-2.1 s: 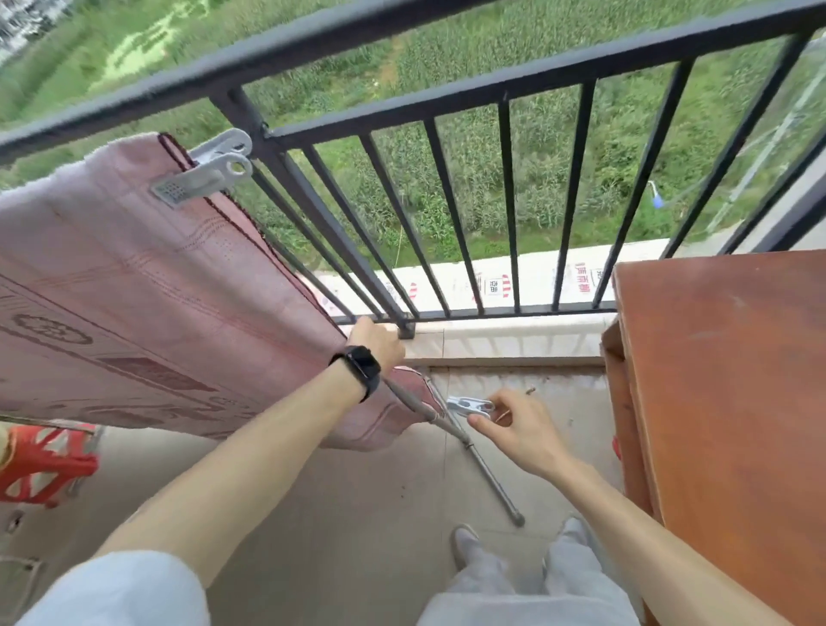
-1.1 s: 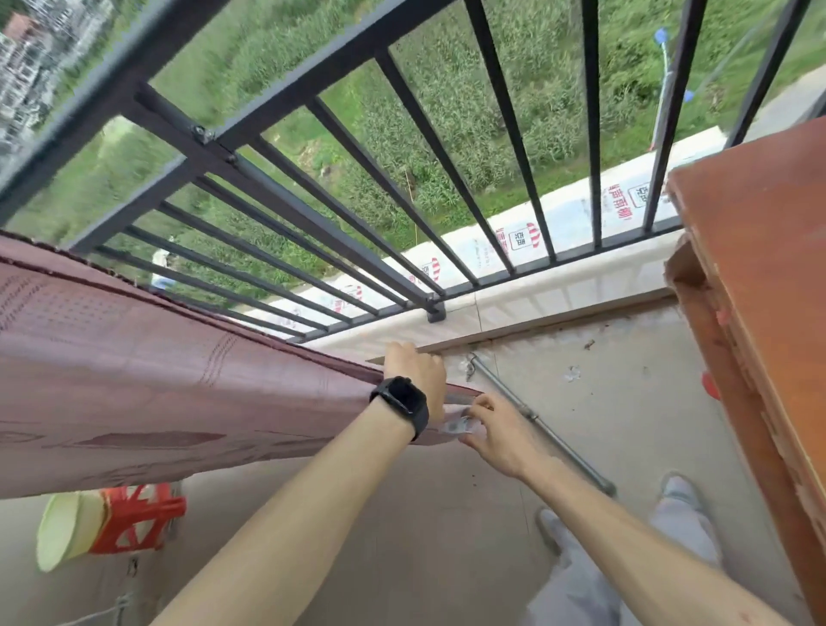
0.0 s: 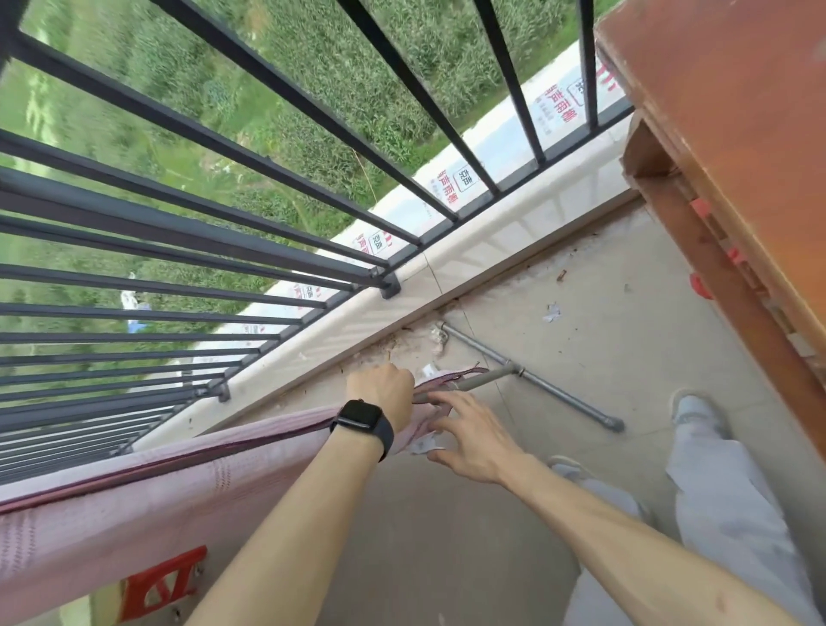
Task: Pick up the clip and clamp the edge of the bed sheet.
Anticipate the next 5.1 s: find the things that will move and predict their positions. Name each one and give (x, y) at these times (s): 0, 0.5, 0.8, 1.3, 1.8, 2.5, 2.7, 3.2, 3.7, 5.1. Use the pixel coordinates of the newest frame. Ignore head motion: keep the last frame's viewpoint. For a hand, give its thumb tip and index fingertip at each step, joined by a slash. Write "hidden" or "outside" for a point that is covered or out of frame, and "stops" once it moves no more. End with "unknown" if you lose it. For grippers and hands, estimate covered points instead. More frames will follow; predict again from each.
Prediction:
pale gray plastic clip: (429, 443) (448, 461) (468, 445) (467, 412) (449, 415) (470, 378) (463, 381) stops
pink patterned bed sheet: (155, 503) (170, 493) (198, 492) (199, 477) (227, 468) (240, 469) (234, 473) (231, 467) (191, 273) (191, 273)
left hand: (413, 389)/(398, 390) (403, 385)/(412, 385) (416, 395)/(414, 387) (407, 375)/(409, 376) (447, 376)/(436, 370) (457, 376)/(437, 377) (457, 383)/(438, 383) (483, 383)/(456, 386) outside outside
right hand: (429, 451)/(427, 430) (450, 465)/(451, 443) (469, 449)/(475, 428) (461, 420)/(478, 406) (452, 421)/(449, 402) (476, 379)/(481, 376) (468, 388)/(478, 386) (513, 383)/(504, 358) outside unknown

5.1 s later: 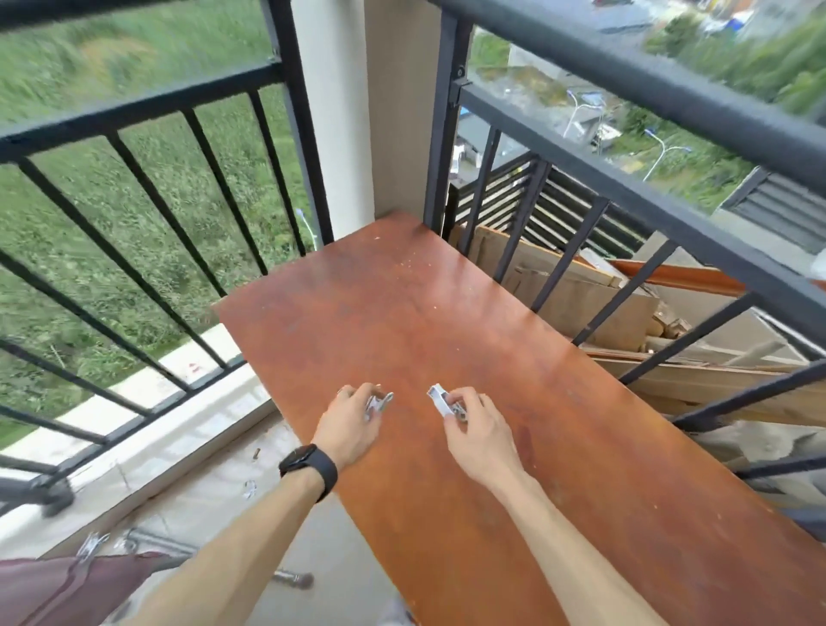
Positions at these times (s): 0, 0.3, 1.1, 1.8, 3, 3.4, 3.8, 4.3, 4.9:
pale gray plastic clip: (378, 404) (162, 471) hidden hidden hidden hidden hidden hidden hidden
pale gray plastic clip: (444, 401) (284, 433) hidden hidden hidden hidden hidden hidden hidden
left hand: (379, 406)/(381, 393) (179, 467)/(180, 441) unknown
right hand: (453, 417)/(446, 405) (280, 459)/(274, 448) unknown

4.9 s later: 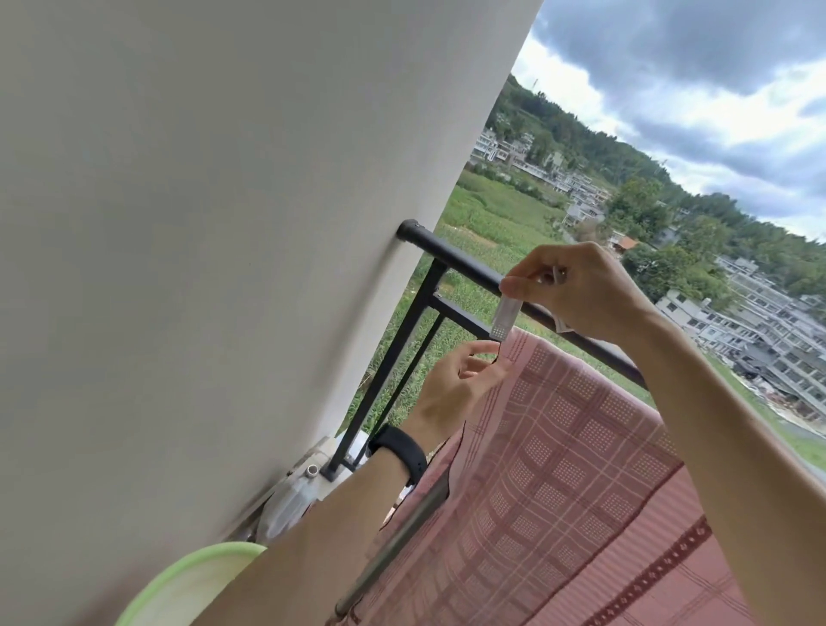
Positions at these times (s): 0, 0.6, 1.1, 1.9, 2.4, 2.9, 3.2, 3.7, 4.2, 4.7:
pale gray plastic clip: (506, 314) (516, 342) (515, 347) (532, 342) (532, 342) (532, 342) hidden hidden hidden hidden
pink patterned bed sheet: (568, 503) (553, 482) (556, 476) (595, 505) (583, 505) (580, 513) (552, 527) (535, 528) (512, 549) (510, 557)
left hand: (508, 358)/(504, 350) (516, 353)/(511, 345) (516, 353)/(501, 339) (444, 466)/(445, 467) (425, 534)/(433, 481) (399, 559)/(398, 554) (383, 525)/(387, 515) (394, 518)/(396, 520) (378, 550)/(382, 544) (369, 549)/(369, 552)
right hand: (503, 284)/(512, 285) (499, 318)/(505, 316) (483, 331)/(487, 311) (463, 462)/(469, 477) (447, 501)/(450, 518) (453, 497)/(454, 504) (421, 545)/(412, 533) (399, 505)/(399, 500) (400, 508)/(400, 511) (373, 544)/(391, 524)

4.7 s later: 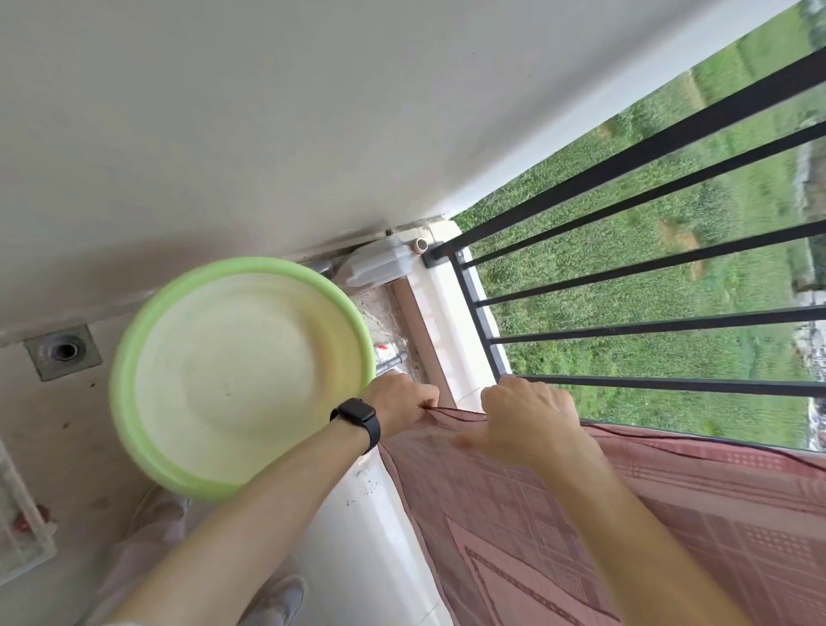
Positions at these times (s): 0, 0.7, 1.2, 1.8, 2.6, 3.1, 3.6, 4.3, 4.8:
pale gray plastic clip: hidden hidden (436, 371) (421, 379) (412, 399) (377, 381) (377, 381) (377, 381) hidden
pink patterned bed sheet: (600, 523) (572, 503) (558, 497) (556, 491) (549, 494) (594, 469) stops
left hand: (427, 405)/(424, 407) (397, 403)/(414, 401) (385, 401)/(407, 400) (396, 389)/(398, 394) (403, 397)/(403, 402) (358, 391)/(361, 378) (368, 456)/(370, 417) unknown
right hand: (450, 431)/(493, 419) (438, 363)/(442, 367) (414, 374)/(419, 373) (398, 377)/(416, 360) (395, 391)/(410, 374) (380, 395)/(381, 381) (447, 533)/(420, 495) unknown

